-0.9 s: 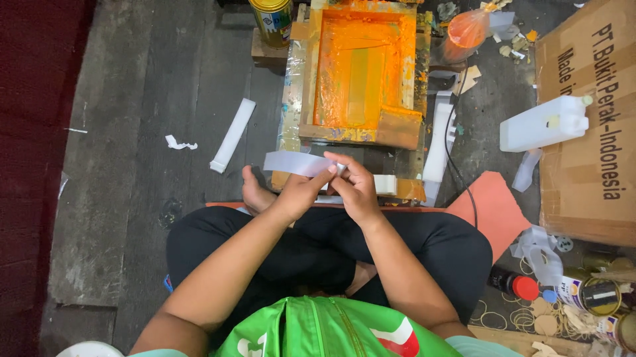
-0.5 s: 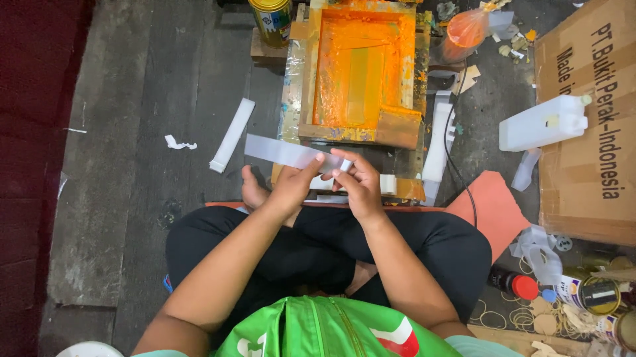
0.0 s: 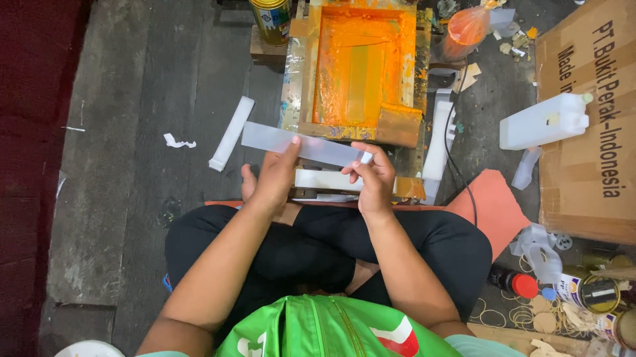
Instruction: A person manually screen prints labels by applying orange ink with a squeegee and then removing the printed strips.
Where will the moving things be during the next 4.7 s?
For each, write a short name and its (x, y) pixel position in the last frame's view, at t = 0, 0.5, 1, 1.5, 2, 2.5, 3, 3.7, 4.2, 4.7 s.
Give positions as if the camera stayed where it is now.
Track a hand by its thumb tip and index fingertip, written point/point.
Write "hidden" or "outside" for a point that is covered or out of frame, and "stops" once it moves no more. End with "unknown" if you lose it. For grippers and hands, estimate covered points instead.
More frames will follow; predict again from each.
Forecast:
translucent white label strip: (306, 147) (311, 143) (309, 143) (309, 134) (305, 119) (323, 131) (323, 133) (334, 165) (343, 159) (350, 127)
orange-inked wooden screen frame: (362, 70) (362, 70) (362, 70) (362, 70) (362, 70) (362, 70) (362, 70) (363, 69) (367, 48) (377, 25)
wooden squeegee: (399, 126) (399, 126) (399, 126) (399, 126) (399, 126) (399, 126) (399, 126) (410, 100) (419, 80) (438, 51)
left hand: (301, 134)/(302, 147) (253, 120)/(274, 123) (252, 121)/(268, 116) (299, 144)/(298, 132) (309, 148)/(311, 138) (313, 153)/(314, 139) (313, 153)/(315, 136) (321, 173)/(328, 154) (320, 177)/(326, 159) (339, 140)/(339, 125)
right hand: (356, 162)/(355, 143) (358, 161)/(358, 142) (356, 161)/(355, 143) (356, 159)/(358, 143) (329, 167)/(329, 163) (315, 177)/(318, 180) (357, 140)/(355, 132) (376, 142)/(374, 111) (384, 111)/(392, 90) (392, 81)/(407, 57)

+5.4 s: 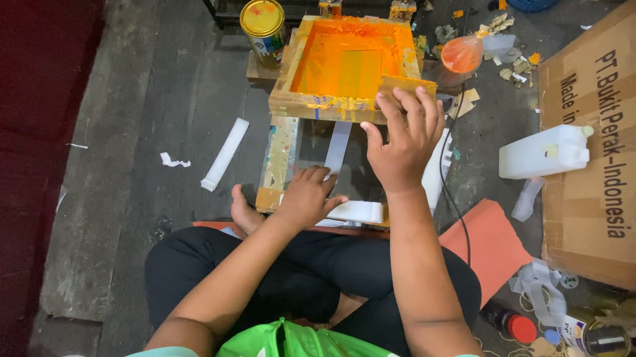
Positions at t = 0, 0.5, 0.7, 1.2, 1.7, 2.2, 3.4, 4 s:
translucent white label strip: (338, 147) (338, 144) (337, 143) (339, 144) (341, 144) (340, 144) (335, 162) (335, 162)
orange-inked wooden screen frame: (350, 65) (349, 66) (349, 66) (349, 67) (350, 67) (348, 68) (347, 80) (350, 93)
wooden squeegee: (407, 93) (407, 93) (407, 93) (406, 94) (406, 95) (406, 95) (398, 116) (385, 133)
left hand: (345, 198)/(335, 178) (348, 198)/(336, 171) (349, 197)/(336, 169) (350, 197)/(340, 171) (351, 202)/(342, 174) (352, 199)/(345, 170) (330, 168)/(310, 134) (330, 169)/(319, 137)
right hand: (366, 119)/(378, 99) (364, 121)/(378, 101) (365, 120)/(377, 101) (365, 122)/(377, 102) (365, 122)/(377, 103) (364, 123)/(376, 104) (364, 141)/(377, 111) (358, 162)/(365, 127)

